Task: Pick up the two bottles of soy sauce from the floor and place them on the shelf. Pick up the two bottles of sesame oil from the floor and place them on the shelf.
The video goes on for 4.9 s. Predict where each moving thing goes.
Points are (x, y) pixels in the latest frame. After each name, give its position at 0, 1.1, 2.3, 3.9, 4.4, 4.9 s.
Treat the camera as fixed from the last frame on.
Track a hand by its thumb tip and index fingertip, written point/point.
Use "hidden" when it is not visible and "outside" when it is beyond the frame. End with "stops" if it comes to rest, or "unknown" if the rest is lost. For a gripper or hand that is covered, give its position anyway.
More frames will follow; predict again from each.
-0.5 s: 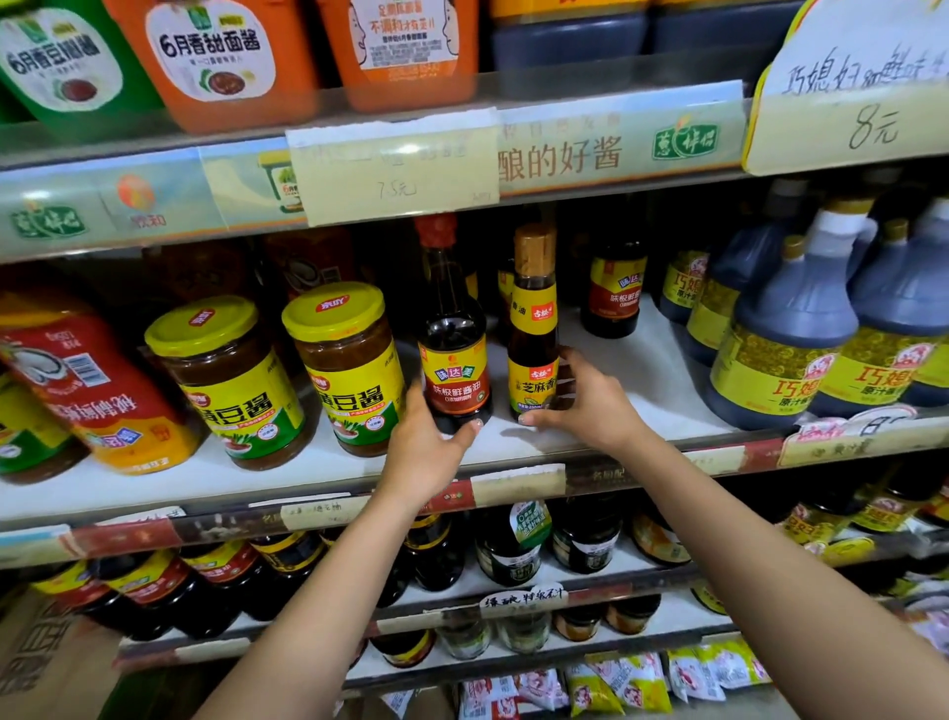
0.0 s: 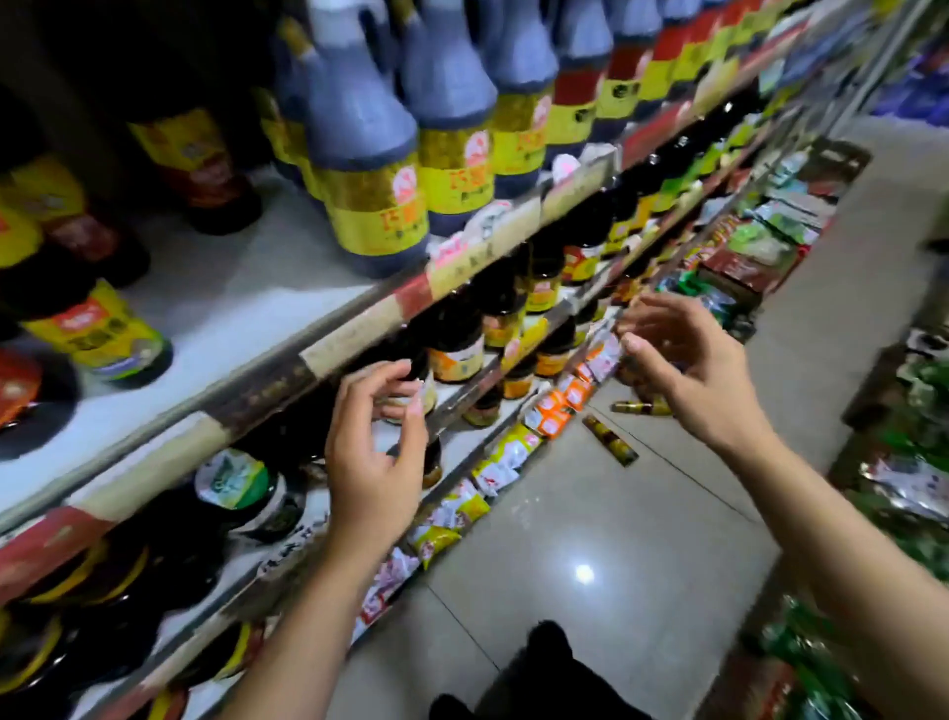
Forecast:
sesame oil bottle with yellow label and gold cap: (609, 439) (609, 439) (608, 440) (803, 175) (793, 115) (780, 256)
sesame oil bottle with yellow label and gold cap: (642, 407) (642, 407) (638, 406) (881, 116) (865, 48) (772, 154)
left hand: (410, 396)/(411, 364) (679, 340)/(671, 330) (622, 441)/(607, 445) (863, 198)/(781, 216) (811, 143)/(800, 123) (826, 253)/(771, 262)
right hand: (619, 335)/(634, 295) (900, 412)/(893, 410) (656, 418)/(660, 406) (884, 149)/(868, 143) (903, 89)/(843, 80) (896, 174)/(771, 179)

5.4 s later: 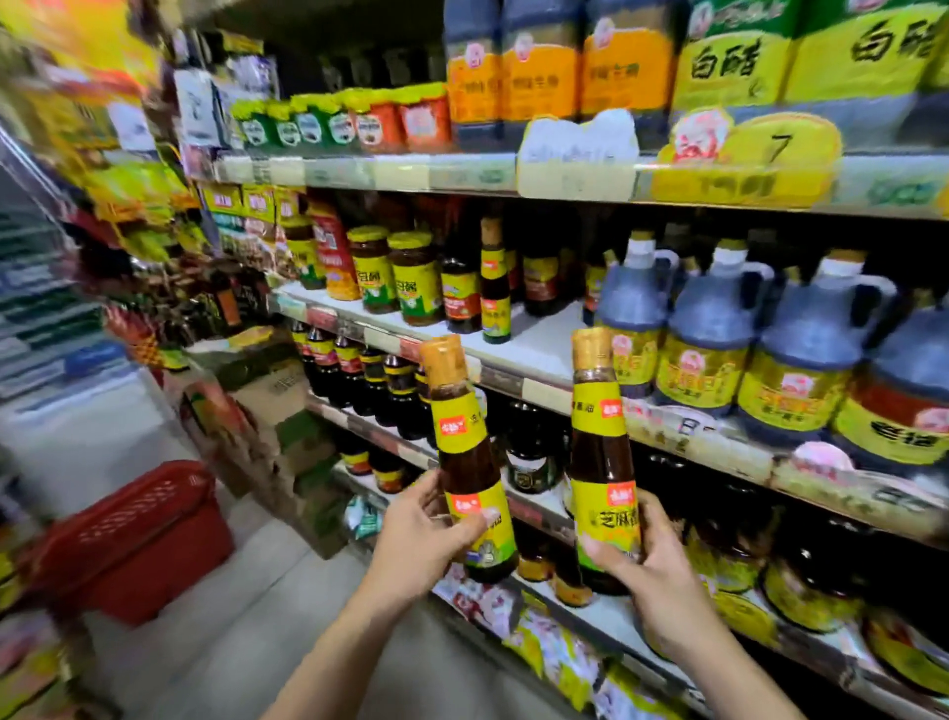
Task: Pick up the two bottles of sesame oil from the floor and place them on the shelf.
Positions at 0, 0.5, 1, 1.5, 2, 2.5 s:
sesame oil bottle with yellow label and gold cap: (469, 463) (492, 312) (519, 288) (540, 292) (546, 291) (549, 293)
sesame oil bottle with yellow label and gold cap: (603, 463) (557, 328) (571, 303) (584, 301) (593, 301) (595, 303)
left hand: (497, 527)/(482, 478) (503, 352)/(497, 332) (513, 323)/(515, 301) (532, 324)/(531, 303) (537, 331)/(532, 298) (536, 345)/(527, 327)
right hand: (579, 555)/(595, 492) (523, 380)/(544, 356) (526, 349)/(559, 333) (542, 342)/(584, 333) (545, 344)/(590, 331) (550, 353)/(587, 343)

